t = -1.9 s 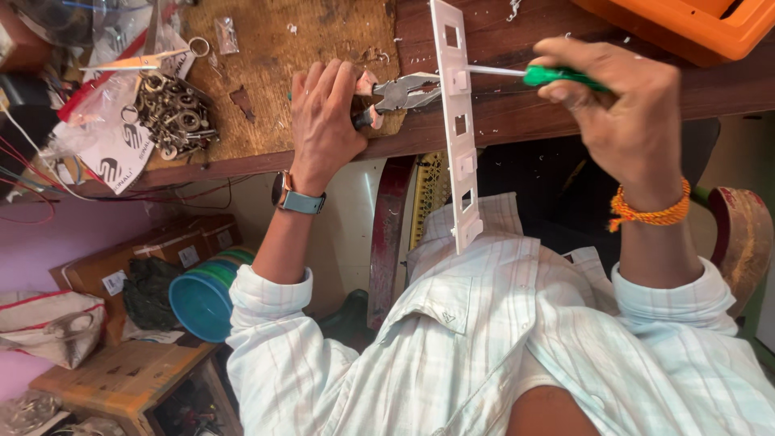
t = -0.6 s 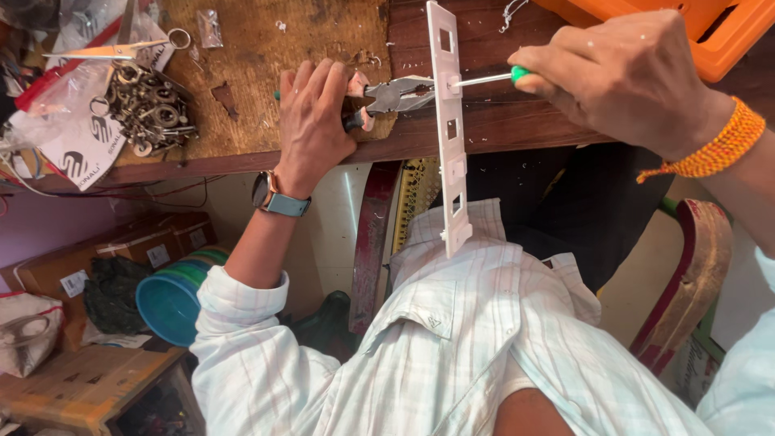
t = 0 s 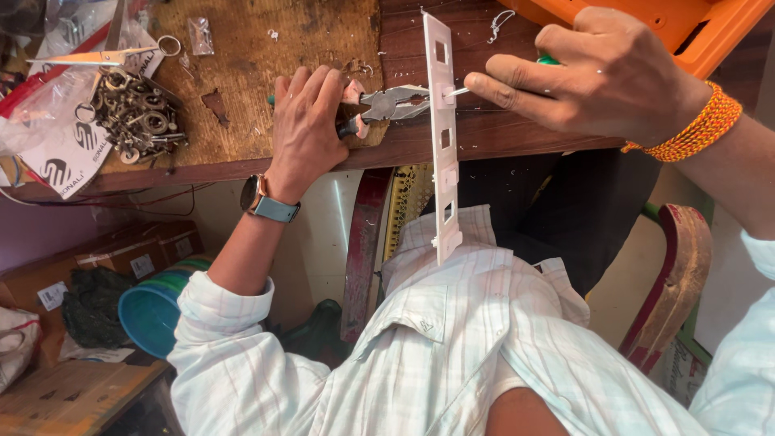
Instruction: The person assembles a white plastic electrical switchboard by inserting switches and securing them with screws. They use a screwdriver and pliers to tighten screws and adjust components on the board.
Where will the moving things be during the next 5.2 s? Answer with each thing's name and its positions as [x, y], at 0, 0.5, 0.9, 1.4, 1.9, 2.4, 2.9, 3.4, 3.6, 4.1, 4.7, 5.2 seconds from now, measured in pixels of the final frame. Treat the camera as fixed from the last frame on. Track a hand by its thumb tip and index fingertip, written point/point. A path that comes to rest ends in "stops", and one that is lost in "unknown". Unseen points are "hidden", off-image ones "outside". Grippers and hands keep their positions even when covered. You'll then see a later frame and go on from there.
white plastic switchboard plate: [443, 136] [443, 135] [442, 130] [436, 128] [421, 51] [508, 81] [490, 78] [459, 94] [458, 93] [433, 50] [440, 63] [438, 62]
combination pliers: [377, 105] [378, 105] [376, 102] [371, 85] [343, 77] [341, 94] [398, 136] [394, 144] [393, 138] [377, 100] [382, 105] [380, 105]
green-handled screwdriver: [533, 69] [516, 87] [523, 91] [450, 147] [535, 25] [510, 26] [494, 27] [482, 66] [481, 60] [541, 69] [525, 100] [538, 93]
left hand: [351, 121]/[339, 93] [352, 121]/[340, 89] [351, 117]/[336, 91] [331, 108]/[335, 68] [335, 94]/[327, 69] [345, 134]/[307, 77] [382, 166]/[358, 106] [344, 168]/[353, 116] [353, 155]/[354, 134] [353, 112]/[344, 91] [356, 111]/[357, 82] [352, 113]/[354, 79]
right hand: [517, 84]/[470, 78] [530, 94]/[485, 83] [506, 97]/[483, 89] [471, 141]/[416, 141] [481, 55]/[478, 13] [505, 49]/[468, 49] [482, 56]/[458, 63] [474, 60]/[446, 74] [474, 50]/[442, 72] [545, 82]/[548, 61] [510, 102]/[517, 87] [513, 100]/[506, 91]

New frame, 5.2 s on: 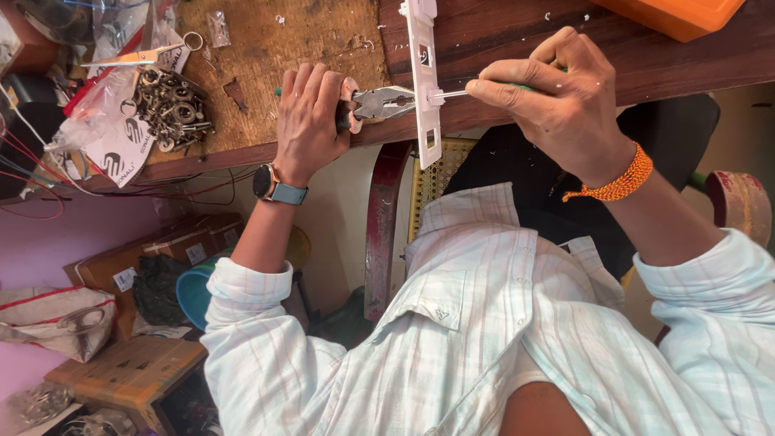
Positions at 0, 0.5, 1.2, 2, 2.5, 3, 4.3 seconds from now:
white plastic switchboard plate: [424, 58] [424, 63] [429, 64] [426, 30] [447, 51] [474, 74] [434, 80]
combination pliers: [369, 105] [368, 107] [372, 109] [376, 102] [376, 101] [329, 58] [371, 88]
green-handled screwdriver: [509, 87] [488, 97] [479, 96] [502, 25] [442, 24] [474, 28] [533, 51]
left hand: [344, 114]/[340, 82] [343, 113]/[340, 86] [347, 114]/[341, 92] [360, 108]/[344, 88] [358, 109]/[345, 87] [323, 92]/[301, 47] [348, 107]/[333, 87]
right hand: [486, 95]/[475, 87] [481, 100]/[468, 90] [489, 90]/[465, 83] [454, 65]/outside [465, 44]/[396, 2] [440, 97]/outside [515, 52]/[512, 26]

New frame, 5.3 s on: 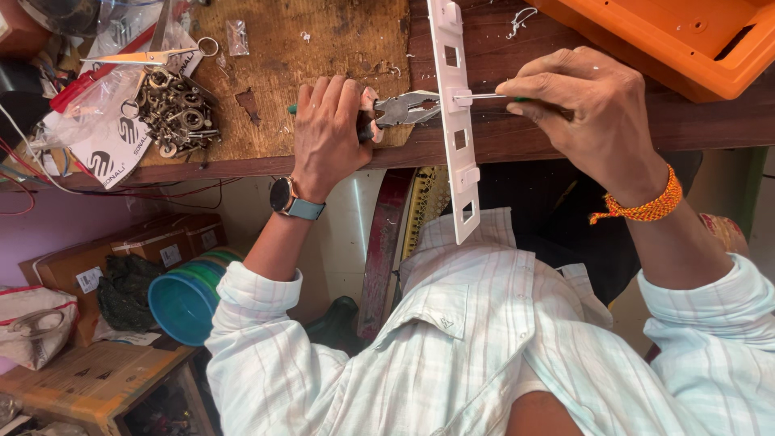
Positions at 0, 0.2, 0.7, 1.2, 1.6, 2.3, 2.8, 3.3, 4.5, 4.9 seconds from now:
green-handled screwdriver: [518, 97] [513, 97] [535, 82] [515, 88] [493, 89] [511, 87] [513, 86] [507, 83] [514, 80] [512, 76]
right hand: [510, 106]/[506, 89] [505, 108]/[503, 88] [510, 106]/[495, 87] [509, 93]/[505, 93] [532, 108]/[493, 81] [500, 121]/[529, 74] [511, 85]/[575, 78] [497, 109]/[558, 69] [503, 115]/[516, 38] [492, 107]/[507, 36]

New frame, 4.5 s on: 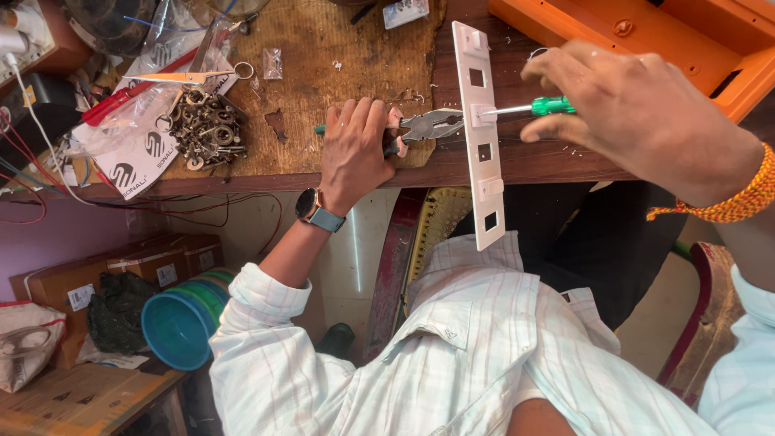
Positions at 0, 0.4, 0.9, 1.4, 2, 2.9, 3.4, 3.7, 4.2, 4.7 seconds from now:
right hand: [530, 136]/[542, 72] [520, 129]/[533, 69] [532, 108]/[542, 100] [535, 123]/[564, 94] [531, 117]/[538, 71] [534, 118]/[570, 107] [530, 125]/[571, 99] [531, 110]/[571, 100] [532, 127]/[561, 98] [506, 101]/[505, 98]

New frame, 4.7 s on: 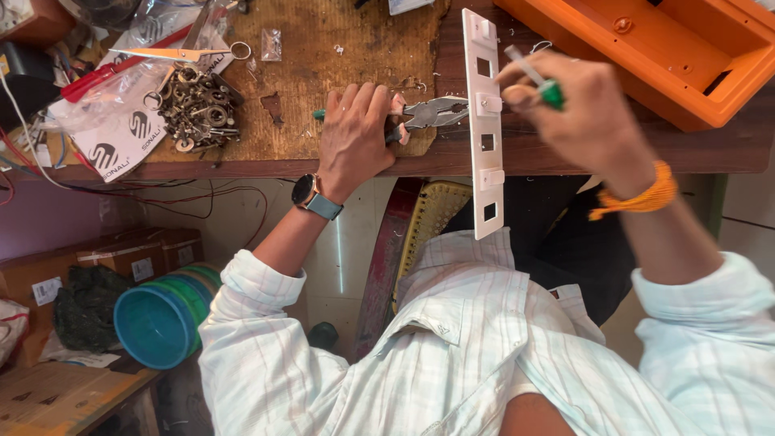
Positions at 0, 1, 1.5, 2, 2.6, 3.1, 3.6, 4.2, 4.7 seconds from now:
white plastic switchboard plate: [484, 121] [484, 115] [479, 111] [478, 111] [484, 113] [504, 110] [495, 111] stops
combination pliers: [419, 115] [417, 107] [411, 101] [410, 99] [411, 108] [420, 114] [395, 113] [334, 100] [313, 90]
green-handled screwdriver: [547, 88] [506, 103] [509, 90] [507, 98] [503, 101] [530, 94] [426, 38] [414, 34] [515, 84]
left hand: [400, 129]/[384, 108] [394, 121]/[385, 98] [390, 118]/[381, 96] [381, 120]/[379, 95] [391, 126]/[379, 103] [396, 129]/[382, 109] [373, 129]/[359, 109] [310, 132]/[300, 103] [290, 130]/[279, 80]
right hand: [512, 92]/[510, 90] [480, 91]/[498, 94] [472, 82]/[498, 76] [469, 102]/[479, 68] [481, 95]/[488, 82] [497, 88]/[512, 80] [415, 54]/[420, 30] [399, 45]/[411, 30] [494, 106]/[483, 68]

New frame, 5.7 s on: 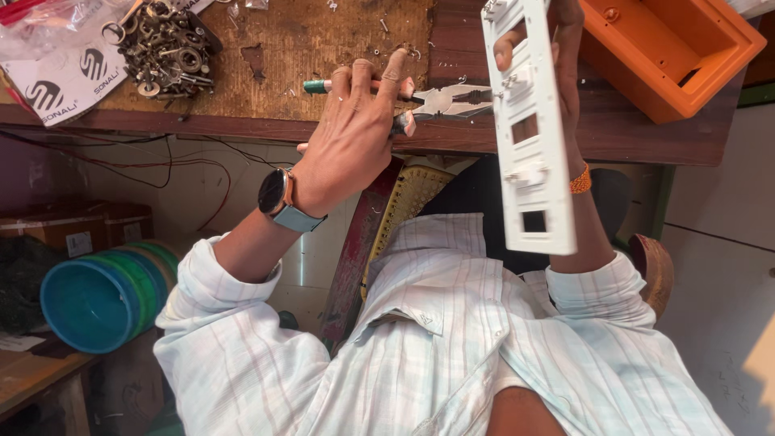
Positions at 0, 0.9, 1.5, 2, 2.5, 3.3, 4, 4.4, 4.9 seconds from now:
white plastic switchboard plate: [530, 107] [493, 91] [440, 98] [406, 104] [398, 104] [399, 105] [404, 103] [410, 104] [413, 99]
combination pliers: [434, 102] [430, 93] [404, 86] [381, 89] [372, 88] [368, 90] [373, 92] stops
green-handled screwdriver: hidden [530, 44] [580, 88] [546, 107] [533, 110] [516, 107] [523, 104] [538, 100] [545, 98]
left hand: [373, 131]/[396, 49] [395, 115]/[393, 90] [382, 93]/[386, 64] [387, 87]/[379, 58] [384, 87]/[371, 63] [370, 91]/[368, 60] [383, 92]/[378, 61] [374, 92]/[380, 61] [383, 87]/[381, 58]
right hand: [540, 40]/outside [535, 64]/[521, 26] [567, 95]/[573, 74] [536, 115]/[548, 96] [529, 120]/[537, 102] [526, 115]/[518, 105] [523, 113]/[558, 122] [536, 107]/[572, 111] [535, 113]/[569, 109]

